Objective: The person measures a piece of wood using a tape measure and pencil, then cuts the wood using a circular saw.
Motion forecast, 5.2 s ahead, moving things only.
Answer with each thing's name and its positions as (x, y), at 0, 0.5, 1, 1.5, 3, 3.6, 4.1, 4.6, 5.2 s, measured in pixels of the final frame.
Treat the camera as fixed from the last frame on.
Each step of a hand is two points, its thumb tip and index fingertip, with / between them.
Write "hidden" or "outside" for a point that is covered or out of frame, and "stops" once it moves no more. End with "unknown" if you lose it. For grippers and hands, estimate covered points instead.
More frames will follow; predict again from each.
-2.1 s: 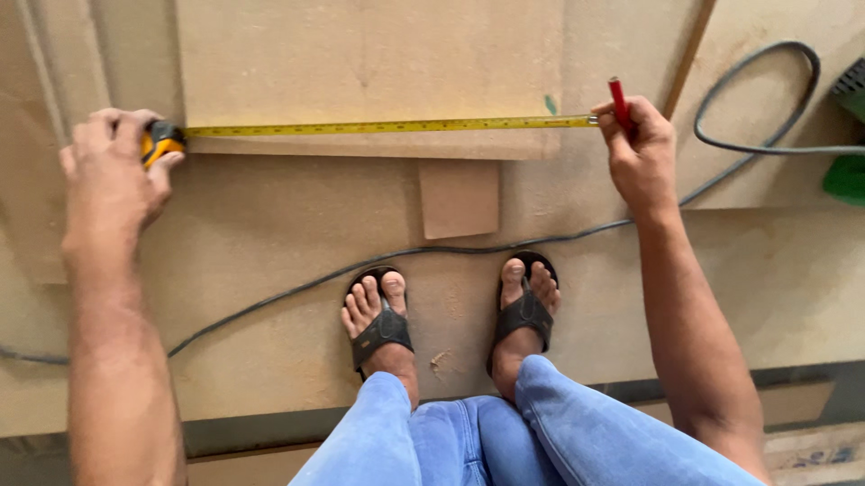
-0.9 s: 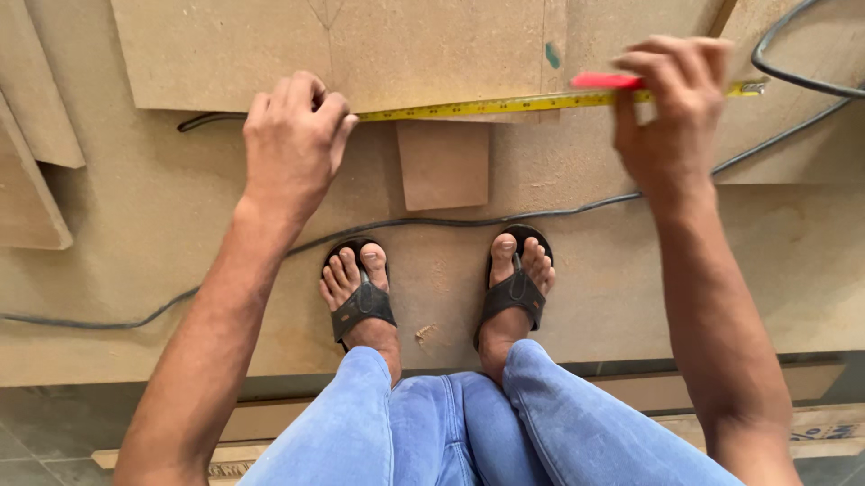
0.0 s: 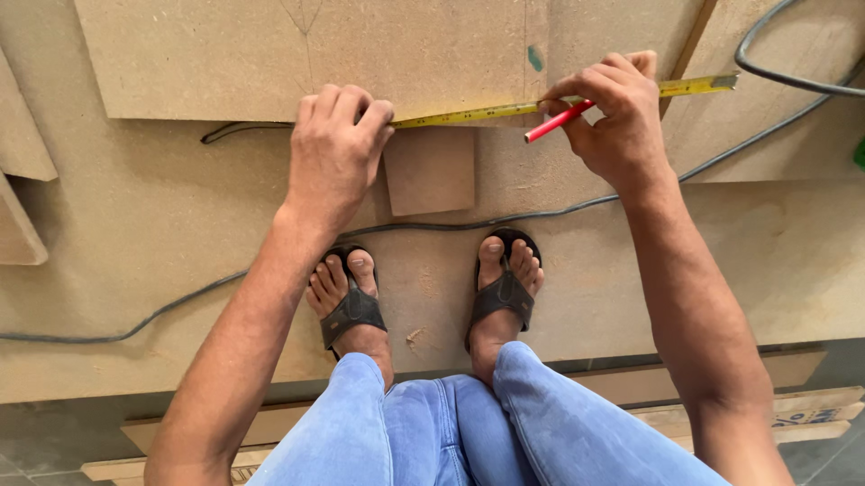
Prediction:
yellow and black tape measure: (395, 124) (317, 152) (307, 151) (313, 153) (321, 170) (315, 164) (312, 158) stops
red pencil: (564, 119) (556, 105) (559, 87) (530, 93) (532, 80) (516, 85) (517, 105) stops
left hand: (395, 125)/(386, 111) (393, 119)/(413, 102) (419, 110)/(417, 101) (419, 112)/(413, 109) (428, 114)/(419, 114) (418, 115)/(415, 110) (419, 114)/(415, 113) (421, 112)/(419, 108) (415, 109)/(417, 109)
right hand: (548, 100)/(554, 105) (557, 95)/(547, 97) (563, 84)/(552, 85) (524, 94)/(517, 93) (523, 89)/(524, 83) (533, 93)/(522, 86) (533, 94)/(525, 96) (534, 95)/(525, 97) (529, 96)/(520, 89)

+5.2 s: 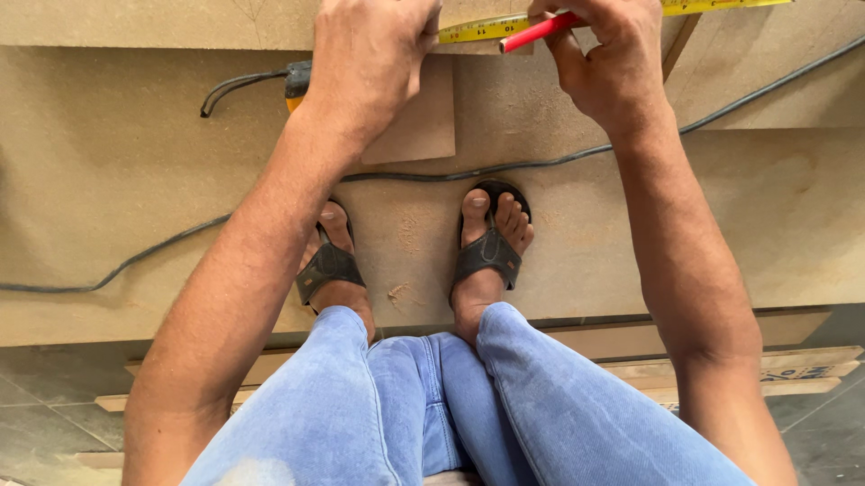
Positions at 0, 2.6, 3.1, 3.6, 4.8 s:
red pencil: (545, 30) hidden (541, 58) (594, 100) (566, 72)

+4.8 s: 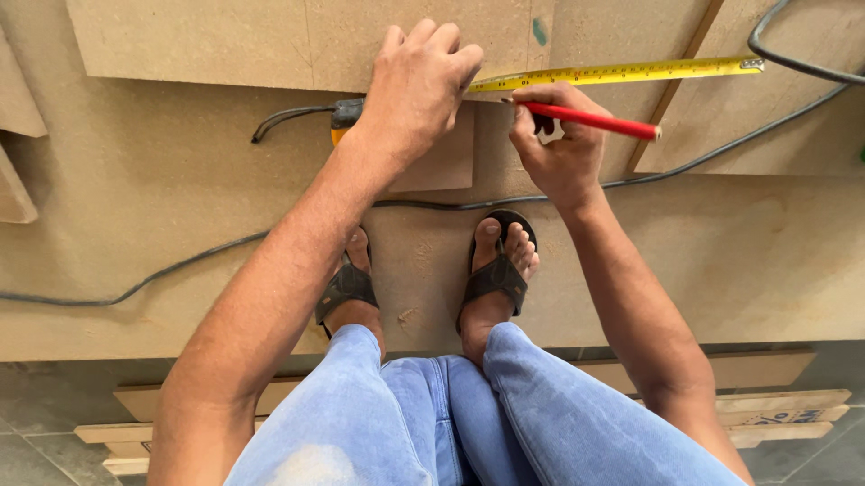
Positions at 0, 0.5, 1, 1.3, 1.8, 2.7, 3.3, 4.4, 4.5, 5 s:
yellow and black tape measure: (345, 119) (345, 119) (345, 115) (344, 113) (346, 115) (347, 116) (347, 116) (276, 2) outside outside
red pencil: (584, 117) (585, 116) (580, 112) (578, 114) (582, 114) (583, 111) (582, 111) outside outside outside
left hand: (457, 76)/(462, 74) (456, 78)/(462, 73) (459, 69)/(460, 68) (457, 70)/(461, 69) (460, 73)/(463, 70) (458, 72)/(463, 71) (459, 72)/(463, 74) outside outside unknown
right hand: (521, 105)/(519, 95) (523, 101)/(521, 89) (522, 95)/(519, 81) (522, 95)/(519, 83) (523, 97)/(519, 85) (523, 98)/(516, 87) (523, 96)/(518, 87) (820, 46)/(811, 33) outside outside

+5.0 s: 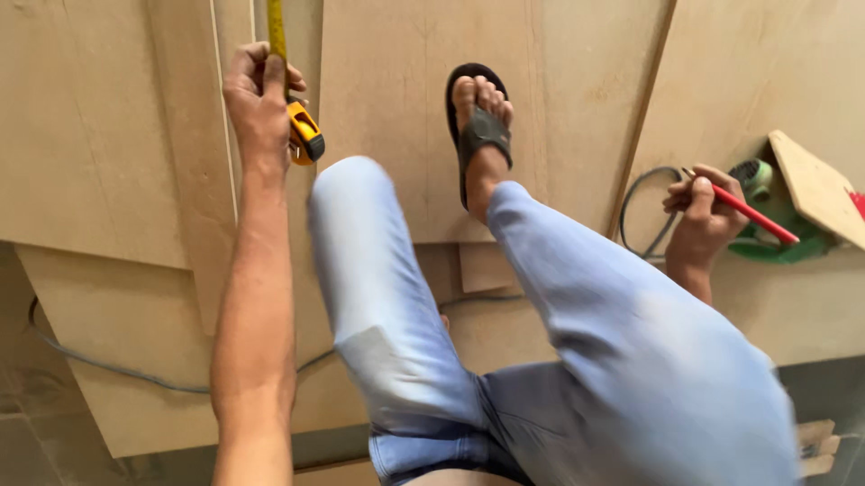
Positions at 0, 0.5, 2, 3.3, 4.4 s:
yellow and black tape measure: (303, 134) outside outside outside outside
red pencil: (742, 208) outside outside outside outside
left hand: (279, 55)/(285, 56) outside outside outside outside
right hand: (702, 177)/(696, 169) outside outside outside outside

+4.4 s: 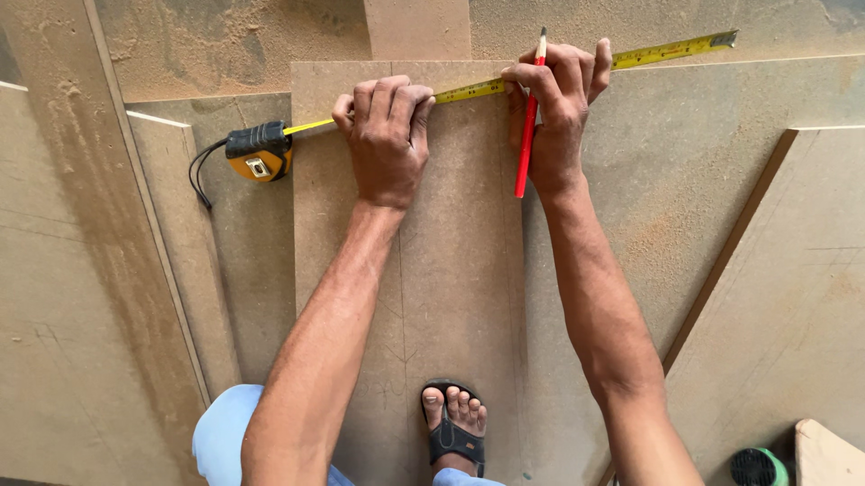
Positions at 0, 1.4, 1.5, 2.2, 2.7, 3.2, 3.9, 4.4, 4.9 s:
red pencil: (530, 116) (524, 121) (524, 122) (525, 119) (524, 122) (523, 125) (523, 124) (525, 125) (534, 137)
right hand: (505, 76)/(505, 75) (509, 82)/(509, 78) (509, 81)/(509, 79) (508, 80)/(508, 79) (510, 84)/(507, 81) (508, 82)/(505, 79) (508, 81)/(510, 77) (512, 81)/(513, 74) (493, 110)/(489, 98)

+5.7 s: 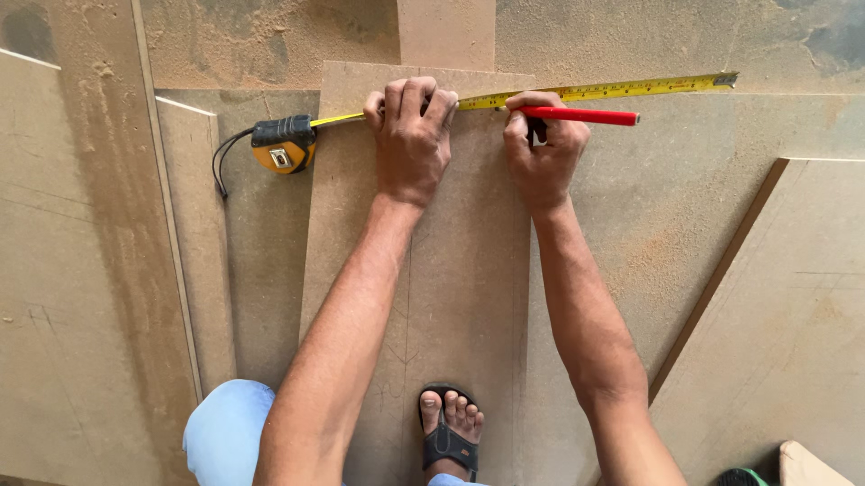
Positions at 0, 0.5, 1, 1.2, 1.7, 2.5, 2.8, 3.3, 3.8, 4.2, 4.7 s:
yellow and black tape measure: (284, 144) (284, 142) (282, 143) (282, 141) (284, 142) (286, 142) (286, 143) (272, 129) (245, 231) outside outside
red pencil: (570, 115) (565, 113) (567, 111) (570, 110) (571, 111) (575, 111) (576, 118) (559, 243) (584, 386) outside outside
left hand: (455, 104)/(450, 98) (455, 104)/(450, 97) (454, 100)/(450, 94) (454, 101)/(449, 96) (455, 102)/(452, 94) (456, 101)/(453, 95) (456, 102)/(453, 95) (426, 82)/(425, 73) (211, 189)/(188, 160) outside/(391, 429) outside
right hand: (521, 110)/(512, 101) (520, 108)/(510, 99) (521, 108)/(511, 100) (521, 107)/(512, 97) (522, 108)/(511, 101) (528, 112)/(514, 106) (525, 112)/(514, 103) (505, 226)/(497, 222) (530, 361)/(524, 352) outside outside

